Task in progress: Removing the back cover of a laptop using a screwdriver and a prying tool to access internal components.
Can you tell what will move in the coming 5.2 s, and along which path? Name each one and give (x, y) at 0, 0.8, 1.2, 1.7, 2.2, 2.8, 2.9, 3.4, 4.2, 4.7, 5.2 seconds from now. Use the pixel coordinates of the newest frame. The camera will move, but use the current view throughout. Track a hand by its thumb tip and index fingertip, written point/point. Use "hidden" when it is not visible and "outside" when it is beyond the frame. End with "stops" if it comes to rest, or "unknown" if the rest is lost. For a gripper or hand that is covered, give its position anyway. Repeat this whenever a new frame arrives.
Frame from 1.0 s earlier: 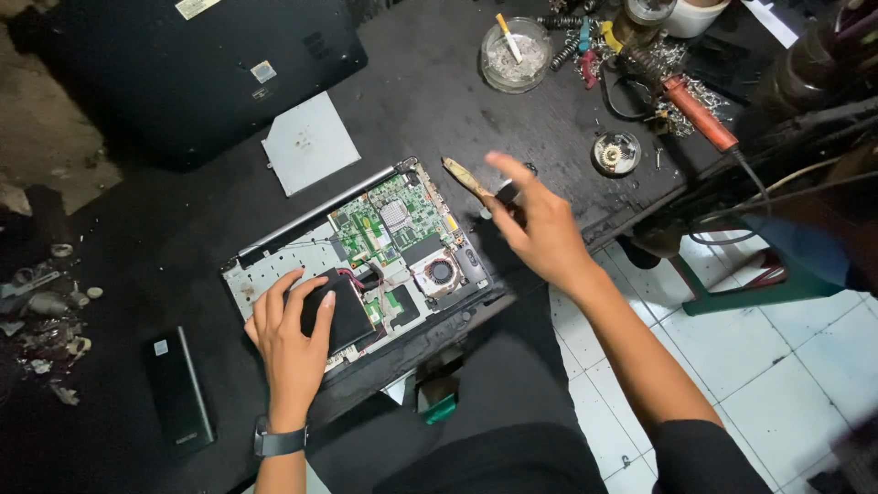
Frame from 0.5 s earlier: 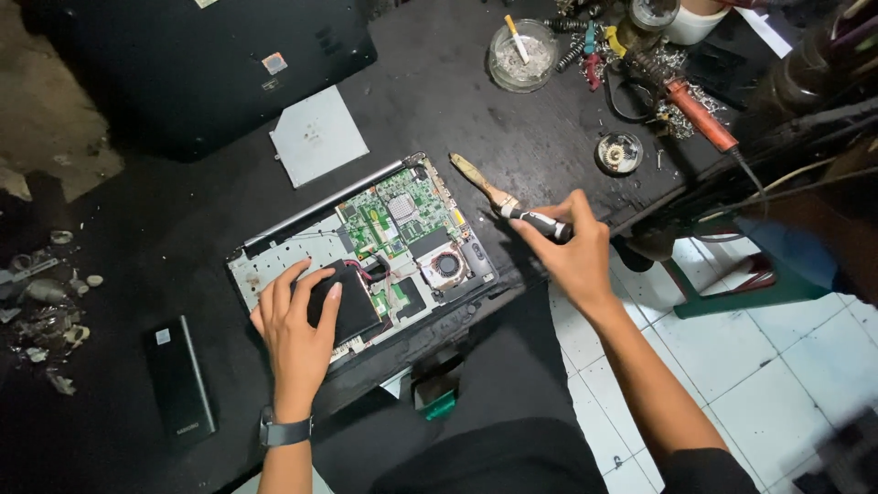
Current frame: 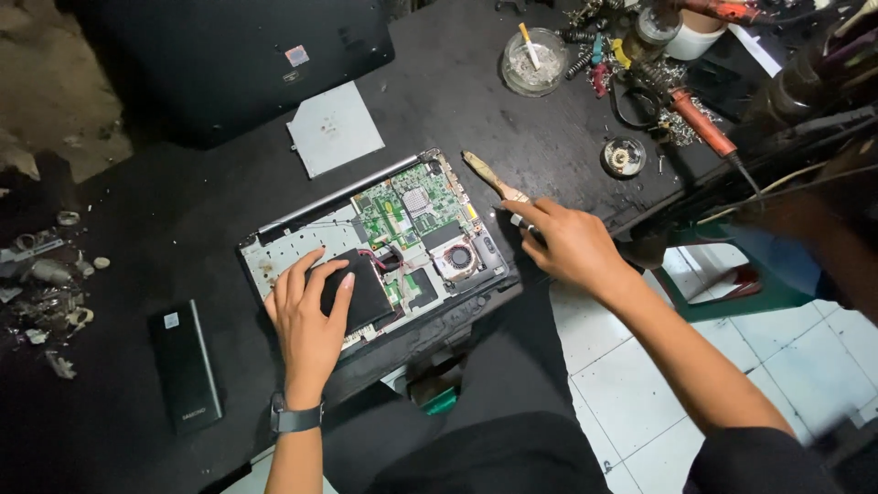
wooden-handled paintbrush: (495, 182) (495, 181) (484, 187) (486, 183) (523, 153) stops
black and silver screwdriver: (523, 224) (527, 221) (509, 199) (503, 196) (559, 162) (438, 240) (409, 252) (404, 260) (394, 263) stops
left hand: (349, 277)/(347, 267) (347, 278)/(345, 266) (346, 277)/(341, 261) (348, 279)/(343, 262) (348, 278)/(343, 261) (365, 269)/(352, 247) (373, 268)/(360, 249) (364, 263)/(361, 247) (366, 263)/(355, 246) stops
right hand: (527, 235)/(508, 205) (531, 242)/(504, 196) (514, 227)/(497, 177) (472, 218)/(501, 198) (530, 177)/(550, 168) (427, 240)/(426, 222) (411, 254)/(394, 232) (406, 261)/(392, 240) (400, 264)/(395, 252) (395, 261)/(395, 246) (394, 266)/(393, 256)

